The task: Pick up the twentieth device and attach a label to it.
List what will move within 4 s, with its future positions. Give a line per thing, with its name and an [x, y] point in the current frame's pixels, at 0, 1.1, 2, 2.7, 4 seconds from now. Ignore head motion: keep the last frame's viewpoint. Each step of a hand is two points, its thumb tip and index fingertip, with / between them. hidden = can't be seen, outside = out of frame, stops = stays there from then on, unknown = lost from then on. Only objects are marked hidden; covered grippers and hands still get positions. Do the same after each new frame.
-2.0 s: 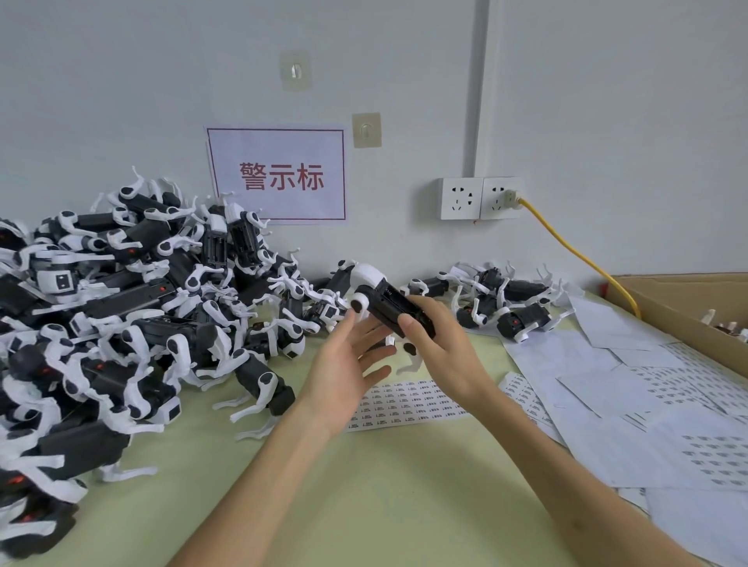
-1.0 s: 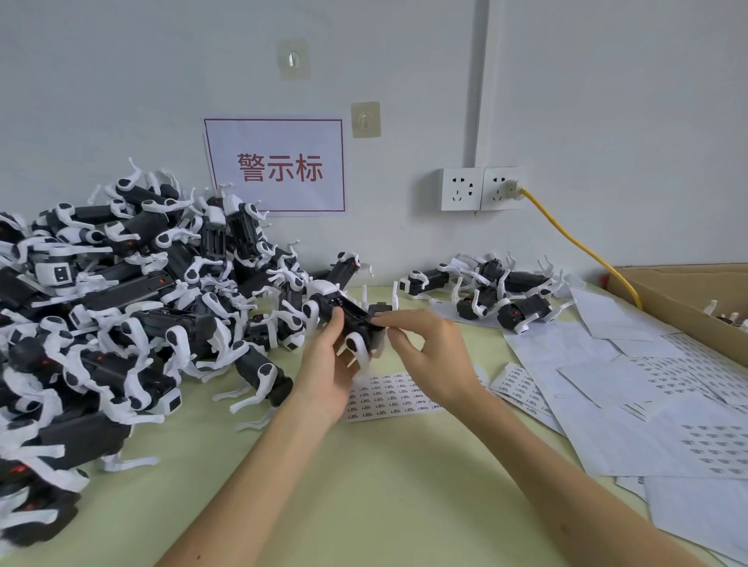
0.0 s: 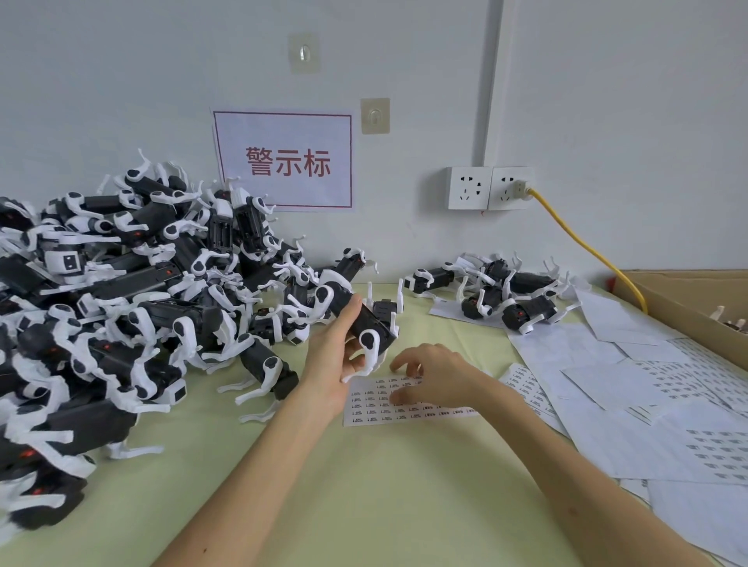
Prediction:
white label sheet: [411, 397] [419, 348] stops
left hand: [364, 299]/[376, 313] [392, 327]/[393, 309] [373, 313]/[392, 289] stops
right hand: [386, 394]/[389, 366] [413, 304]/[419, 277] [423, 302]/[426, 291] [428, 304]/[425, 296] [423, 307]/[429, 297]

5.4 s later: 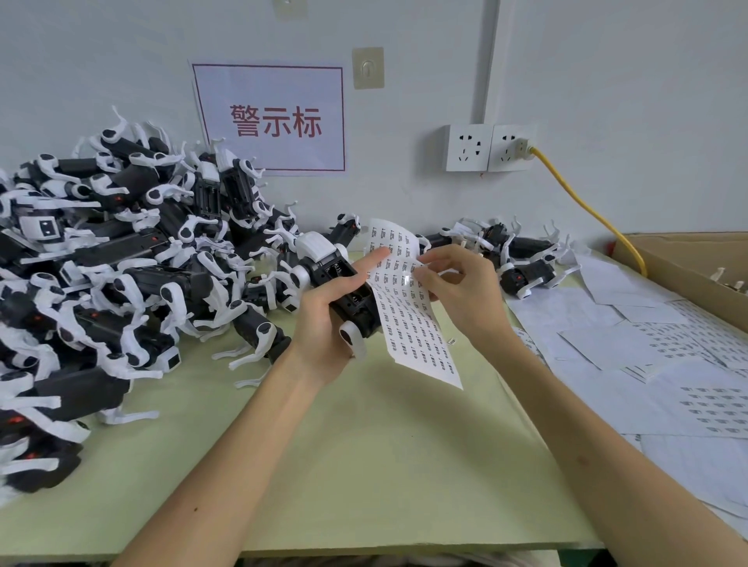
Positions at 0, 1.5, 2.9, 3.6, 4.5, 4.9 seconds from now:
black and white robot dog toy: [340, 286] [368, 304] [355, 293] [355, 288] [353, 292] [371, 304]
white label sheet: [409, 306] [465, 302] [414, 304] [420, 334] stops
left hand: [369, 277]/[390, 254] [399, 301]/[410, 282] [382, 287]/[402, 261] [381, 286]/[395, 272] [381, 284]/[392, 268] [405, 304]/[410, 281]
right hand: [419, 270]/[421, 264] [428, 276]/[413, 264] [410, 273]/[406, 287] [426, 265]/[423, 273] [409, 275]/[394, 295] [409, 278]/[404, 279]

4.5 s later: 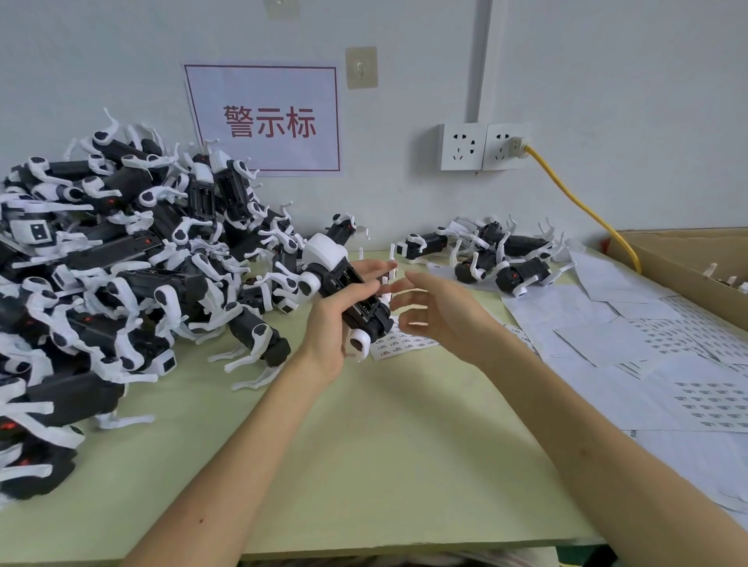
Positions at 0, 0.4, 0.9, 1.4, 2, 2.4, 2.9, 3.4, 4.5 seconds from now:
black and white robot dog toy: [348, 292] [367, 304] [354, 295] [354, 293] [347, 267] [395, 251] [387, 307] [370, 291] [377, 293]
left hand: [376, 284]/[387, 268] [401, 304]/[405, 281] [388, 294]/[391, 278] [385, 273]/[391, 273] [389, 267]/[390, 267] [396, 327]/[418, 324] [395, 277]/[416, 301] [364, 266]/[396, 277] [382, 275]/[394, 272]
right hand: [404, 275]/[389, 295] [405, 277]/[399, 279] [404, 279]/[406, 288] [405, 271]/[409, 273] [383, 274]/[412, 231] [437, 239]/[431, 241] [410, 263]/[408, 245] [397, 280]/[397, 282] [399, 275]/[396, 282]

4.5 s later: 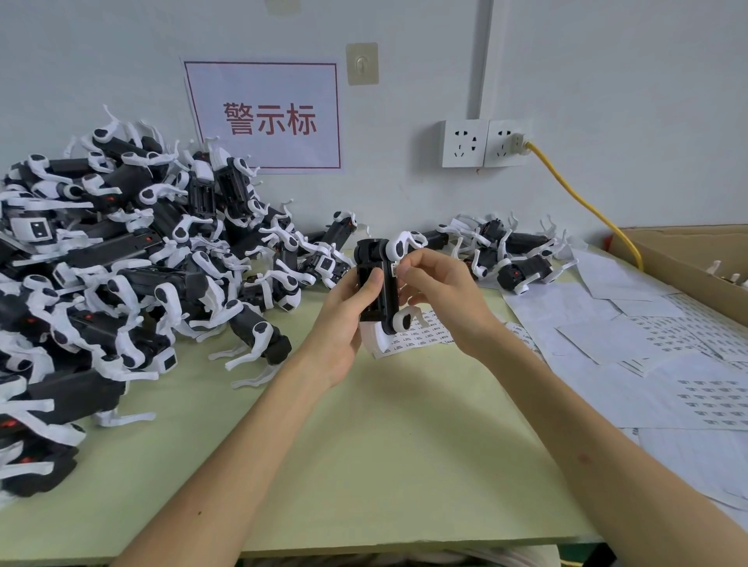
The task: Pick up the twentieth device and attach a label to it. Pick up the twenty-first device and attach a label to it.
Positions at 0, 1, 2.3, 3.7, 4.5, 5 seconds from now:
black and white robot dog toy: [378, 290] [376, 292] [378, 296] [381, 269] outside [710, 255]
left hand: [383, 273]/[395, 269] [382, 271]/[394, 267] [378, 265]/[407, 269] [327, 263]/[366, 301] [337, 279]/[362, 290] [329, 292]/[334, 292]
right hand: [400, 273]/[397, 279] [393, 269]/[410, 289] [389, 271]/[403, 294] [418, 282]/[417, 282] [529, 266]/[505, 259] [377, 291]/[383, 279]

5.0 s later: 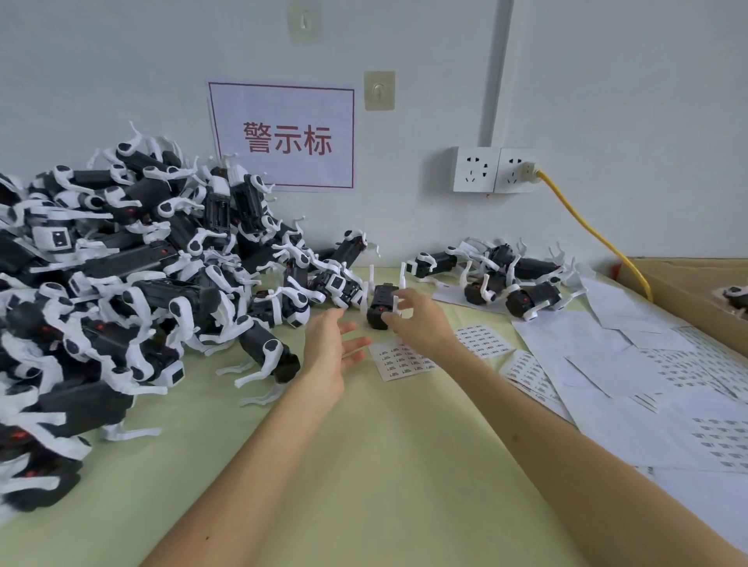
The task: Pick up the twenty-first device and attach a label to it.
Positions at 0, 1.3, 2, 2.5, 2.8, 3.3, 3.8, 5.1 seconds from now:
black and white robot dog toy: [382, 304] [380, 267] [390, 271] [386, 270] [361, 268] [424, 241] [384, 308] [334, 301]
left hand: [340, 312]/[344, 312] [372, 301]/[390, 307] [385, 306]/[394, 303] [377, 297]/[389, 297] [352, 290]/[372, 289] [357, 313]/[371, 318] [390, 301]/[404, 313] [333, 283]/[349, 309]
right hand: [387, 312]/[392, 300] [402, 308]/[395, 286] [404, 304]/[391, 284] [393, 314]/[376, 278] [388, 321]/[383, 282] [459, 263]/[436, 269] [430, 285]/[410, 289] [425, 319]/[426, 307]

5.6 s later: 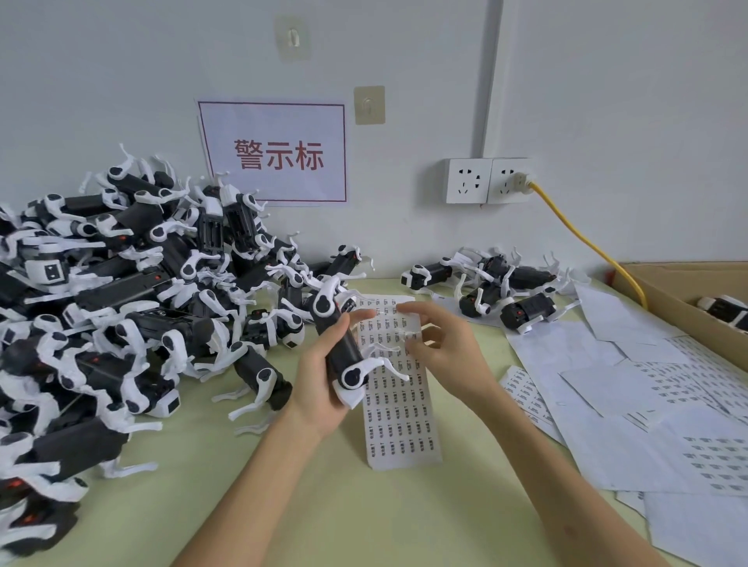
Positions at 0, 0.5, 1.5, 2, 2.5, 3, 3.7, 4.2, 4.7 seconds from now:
black and white robot dog toy: [340, 348] [342, 349] [358, 354] [357, 354] [357, 356] [354, 352] [347, 346] [366, 357] [371, 362]
white label sheet: [395, 383] [407, 396] [422, 405] [423, 408] [423, 404] [410, 400] [400, 404] stops
small label sticker: hidden hidden hidden hidden [398, 323] [405, 323] [394, 337] [385, 342] [384, 344]
left hand: [362, 314]/[380, 315] [356, 317]/[380, 317] [382, 329]/[397, 315] [383, 327]/[402, 320] [381, 325]/[399, 315] [382, 329]/[384, 335] [363, 317]/[365, 343] [349, 315]/[385, 339] [355, 320]/[388, 342]
right hand: [411, 338]/[397, 309] [401, 328]/[399, 320] [403, 336]/[394, 325] [403, 335]/[397, 324] [399, 334]/[399, 330] [407, 325]/[412, 322] [401, 333]/[406, 305] [390, 338]/[398, 303] [389, 340]/[394, 306]

